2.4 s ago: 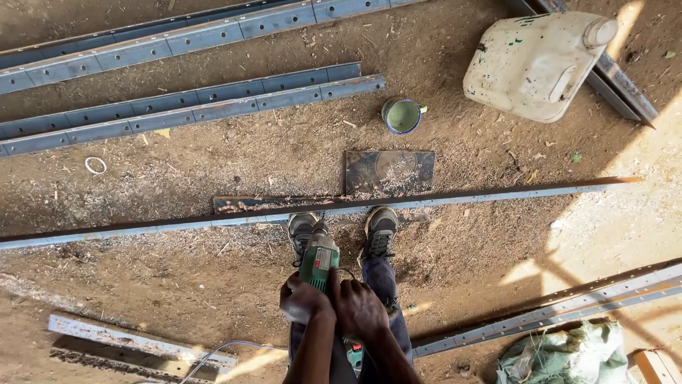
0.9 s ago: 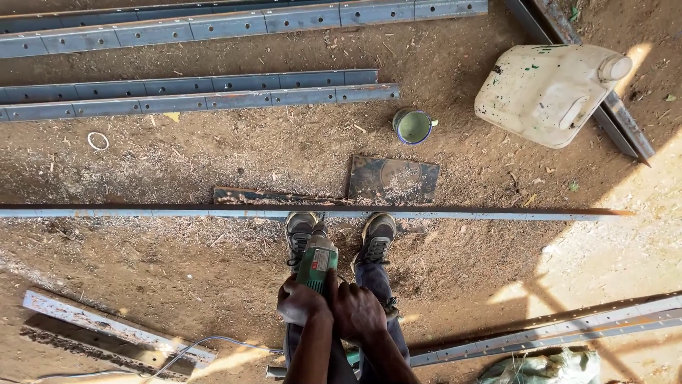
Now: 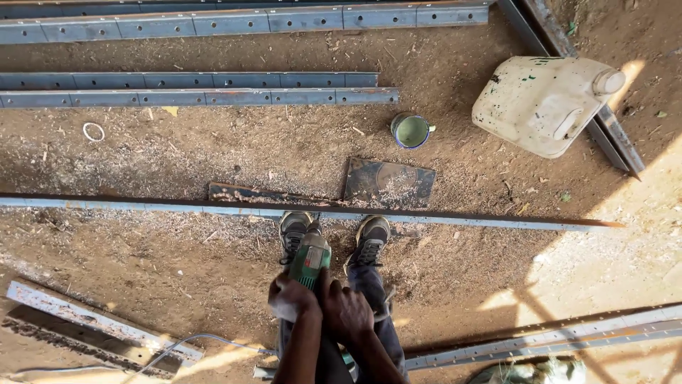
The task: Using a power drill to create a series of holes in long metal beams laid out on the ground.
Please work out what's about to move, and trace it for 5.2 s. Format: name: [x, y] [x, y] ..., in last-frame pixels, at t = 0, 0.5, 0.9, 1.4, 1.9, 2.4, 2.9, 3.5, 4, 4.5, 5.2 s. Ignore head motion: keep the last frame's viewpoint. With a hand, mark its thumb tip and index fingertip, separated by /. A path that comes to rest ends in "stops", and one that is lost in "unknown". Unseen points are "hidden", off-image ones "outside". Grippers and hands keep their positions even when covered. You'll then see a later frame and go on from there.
green power drill: [309, 261] [324, 299] [307, 325] [301, 297] [308, 274] [305, 270] [299, 269] [295, 260] [290, 259] [293, 259] [293, 254]
left hand: [280, 280]/[291, 272] [291, 295]/[298, 293] [302, 285]/[314, 282] [296, 261]/[311, 266] [303, 244]/[310, 250] [306, 272]/[294, 257] [278, 269]/[285, 265] [266, 270]/[275, 262] [258, 273]/[267, 264] [259, 268]/[268, 260] [259, 265]/[267, 257]
right hand: [320, 298]/[326, 265] [334, 354]/[348, 300] [326, 374]/[333, 314] [321, 332]/[321, 294] [308, 306]/[333, 275] [312, 307]/[330, 270] [307, 302]/[313, 273] [286, 296]/[284, 283] [298, 295]/[305, 269] [297, 300]/[308, 267] [294, 299]/[308, 266]

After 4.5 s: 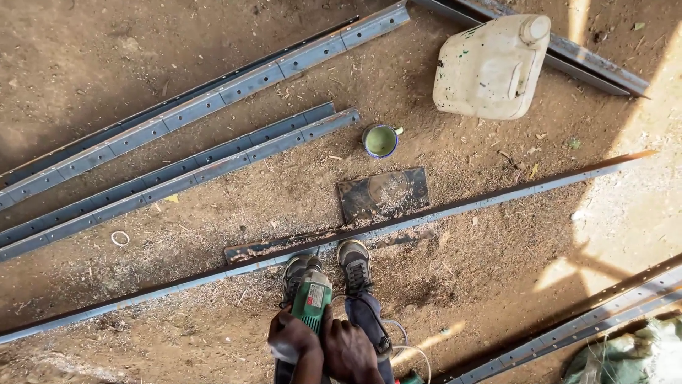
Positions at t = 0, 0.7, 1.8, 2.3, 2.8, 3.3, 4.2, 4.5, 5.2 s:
left hand: [281, 316]/[290, 306] [281, 313]/[288, 303] [279, 313]/[285, 301] [277, 311]/[284, 303] [275, 310]/[283, 301] [275, 309]/[284, 300] stops

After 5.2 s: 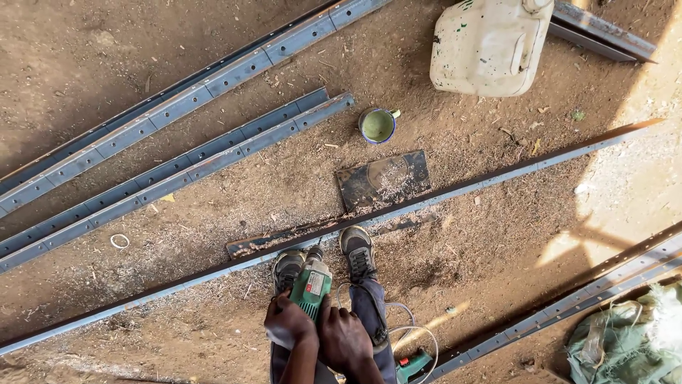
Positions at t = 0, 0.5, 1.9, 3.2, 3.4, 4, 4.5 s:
green power drill: [310, 287] [313, 287] [317, 280] [292, 320] [294, 320] [278, 315] [264, 313]
left hand: [281, 303]/[289, 292] [282, 304]/[291, 294] [291, 299]/[297, 293] [283, 296]/[290, 289] [281, 296]/[290, 288] [272, 320]/[266, 311] [252, 324]/[248, 312]
right hand: [320, 331]/[327, 295] [320, 329]/[328, 294] [334, 324]/[334, 293] [312, 356]/[308, 310] [316, 354]/[311, 308] [303, 342]/[296, 302] [285, 359]/[287, 311]

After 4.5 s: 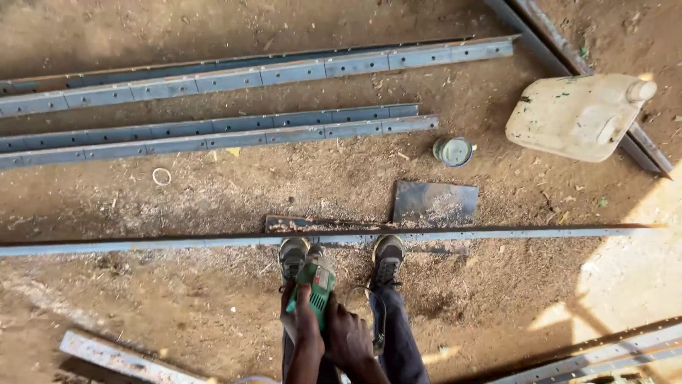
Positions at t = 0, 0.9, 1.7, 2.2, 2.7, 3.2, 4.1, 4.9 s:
left hand: [307, 290]/[300, 280] [305, 285]/[305, 282] [308, 297]/[307, 289] [306, 300]/[306, 291] [305, 302]/[306, 291] [305, 303]/[307, 293] [297, 295]/[304, 289] [292, 288]/[296, 286]
right hand: [321, 338]/[333, 291] [333, 328]/[339, 293] [333, 334]/[342, 296] [331, 336]/[341, 297] [331, 336]/[340, 298] [328, 340]/[340, 299] [332, 332]/[338, 299] [332, 315]/[336, 288]

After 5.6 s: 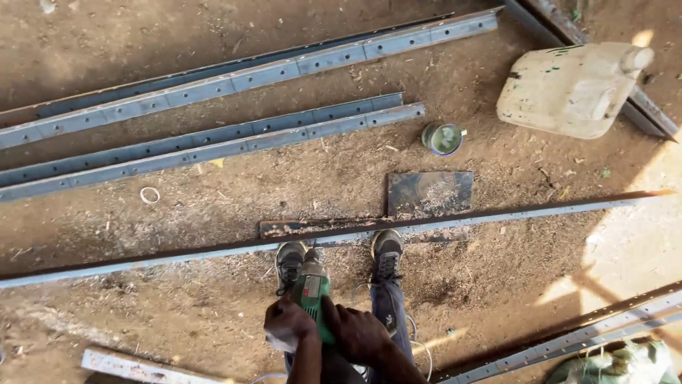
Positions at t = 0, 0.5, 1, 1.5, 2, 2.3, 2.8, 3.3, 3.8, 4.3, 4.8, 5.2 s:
left hand: [278, 306]/[284, 300] [274, 303]/[281, 297] [278, 300]/[283, 293] [281, 298]/[288, 289] stops
right hand: [336, 338]/[324, 296] [321, 336]/[317, 296] [332, 340]/[322, 298] stops

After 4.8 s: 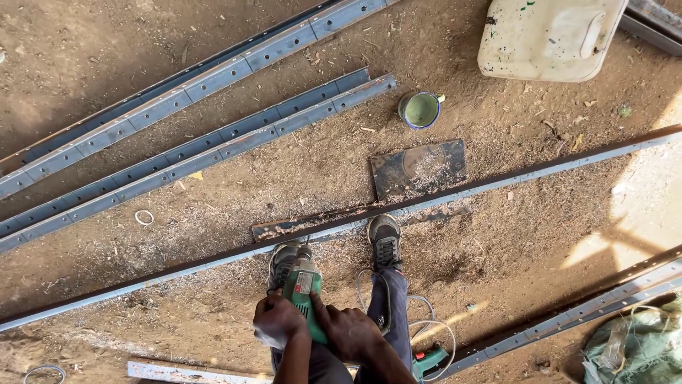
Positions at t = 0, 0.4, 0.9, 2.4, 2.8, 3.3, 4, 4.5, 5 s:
green power drill: [302, 289] [303, 287] [304, 287] [317, 330] [324, 340] [308, 312] [300, 309] [300, 304] [293, 298]
left hand: [268, 299]/[276, 292] [269, 300]/[276, 292] [269, 299]/[277, 293] [293, 318]/[293, 306] [301, 340]/[316, 328] [292, 281]/[311, 280] [283, 282]/[306, 286] [282, 314]/[286, 305] [284, 302]/[283, 296]
right hand: [325, 337]/[312, 292] [323, 337]/[312, 292] [324, 331]/[312, 291] [348, 377]/[335, 322] outside/[344, 328] [329, 351]/[326, 304] [322, 342]/[317, 302] [328, 346]/[320, 307] [318, 342]/[309, 301]

